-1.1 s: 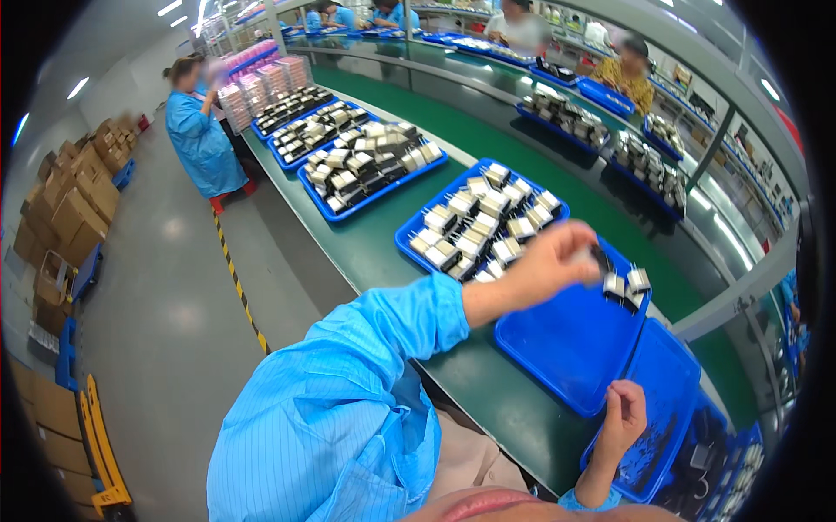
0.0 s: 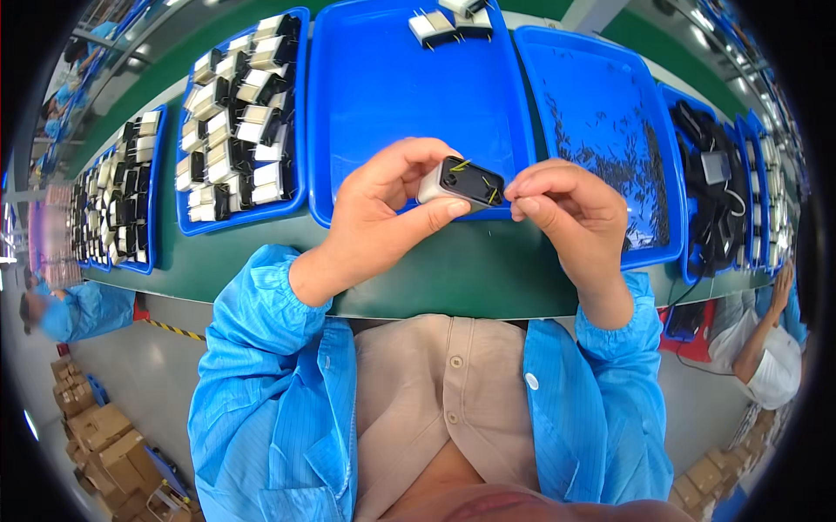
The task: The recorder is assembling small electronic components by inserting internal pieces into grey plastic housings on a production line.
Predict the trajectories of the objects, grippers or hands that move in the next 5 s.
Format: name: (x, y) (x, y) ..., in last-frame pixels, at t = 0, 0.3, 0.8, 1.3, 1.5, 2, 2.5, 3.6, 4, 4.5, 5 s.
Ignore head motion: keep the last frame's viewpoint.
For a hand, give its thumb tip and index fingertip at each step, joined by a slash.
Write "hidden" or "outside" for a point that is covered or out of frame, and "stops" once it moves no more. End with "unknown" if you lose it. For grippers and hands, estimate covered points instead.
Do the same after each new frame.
white and black charger assembly: (461, 184) (472, 202) (473, 213) (471, 209) (471, 207) (470, 205) (468, 207) (474, 226) (473, 218) (478, 203) (465, 187)
left hand: (460, 213)/(459, 162) (472, 226)/(474, 178) (472, 237)/(478, 191) (470, 231)/(476, 188) (471, 228)/(475, 188) (472, 226)/(476, 186) (474, 227)/(479, 186) (472, 244)/(492, 204) (467, 237)/(484, 195) (457, 221)/(480, 212) (445, 203)/(466, 192)
right hand: (524, 204)/(520, 193) (531, 200)/(524, 188) (522, 205)/(512, 193) (520, 201)/(506, 194) (521, 201)/(508, 194) (521, 198)/(508, 191) (504, 206)/(499, 194) (503, 220)/(508, 210) (496, 224)/(501, 220) (493, 229)/(507, 202) (497, 209)/(501, 196)

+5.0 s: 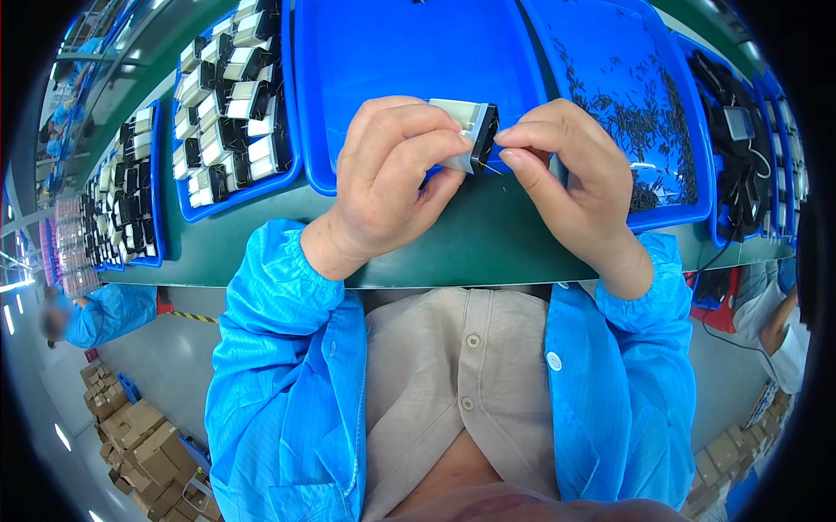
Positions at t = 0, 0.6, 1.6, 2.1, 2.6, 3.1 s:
white and black charger assembly: (464, 134) (481, 168) (480, 173) (489, 166) (256, 126) (178, 162)
left hand: (445, 155)/(464, 138) (473, 187)/(487, 133) (474, 197)/(490, 145) (474, 192)/(488, 135) (263, 149)/(232, 117) (170, 166)/(163, 150)
right hand: (504, 156)/(507, 141) (511, 167)/(511, 154) (505, 163)/(509, 151) (560, 117)/(556, 102) (622, 163)/(623, 159) (605, 180)/(604, 176)

